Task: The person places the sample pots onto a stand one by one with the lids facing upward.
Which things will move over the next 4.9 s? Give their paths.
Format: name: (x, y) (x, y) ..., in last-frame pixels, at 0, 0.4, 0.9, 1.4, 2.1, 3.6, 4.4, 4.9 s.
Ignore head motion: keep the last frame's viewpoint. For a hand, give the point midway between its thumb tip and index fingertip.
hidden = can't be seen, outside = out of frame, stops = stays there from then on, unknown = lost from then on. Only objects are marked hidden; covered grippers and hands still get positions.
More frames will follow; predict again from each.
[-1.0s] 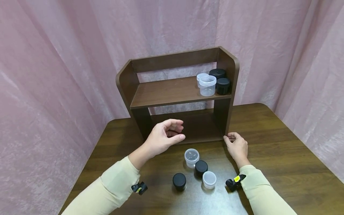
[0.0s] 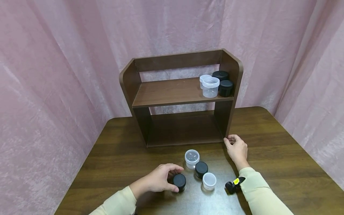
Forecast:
small black pot: (180, 182) (180, 183) (179, 178) (177, 147) (183, 95) (193, 83) stops
left hand: (180, 179) (180, 182) (179, 177) (177, 146) (182, 93) (191, 79) stops

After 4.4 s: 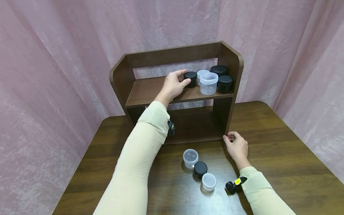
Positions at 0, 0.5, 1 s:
left hand: (188, 75) (185, 74) (183, 81)

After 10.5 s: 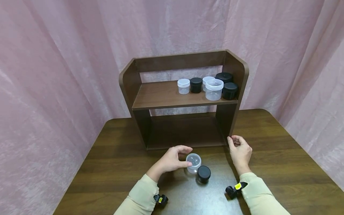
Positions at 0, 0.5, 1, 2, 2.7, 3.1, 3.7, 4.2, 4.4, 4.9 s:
large clear plastic pot: (193, 163) (193, 163) (193, 163) (192, 157) (195, 145) (192, 130) (190, 102) (194, 91) (194, 90) (197, 91)
left hand: (191, 157) (192, 161) (192, 161) (191, 154) (192, 142) (189, 127) (187, 97) (192, 86) stops

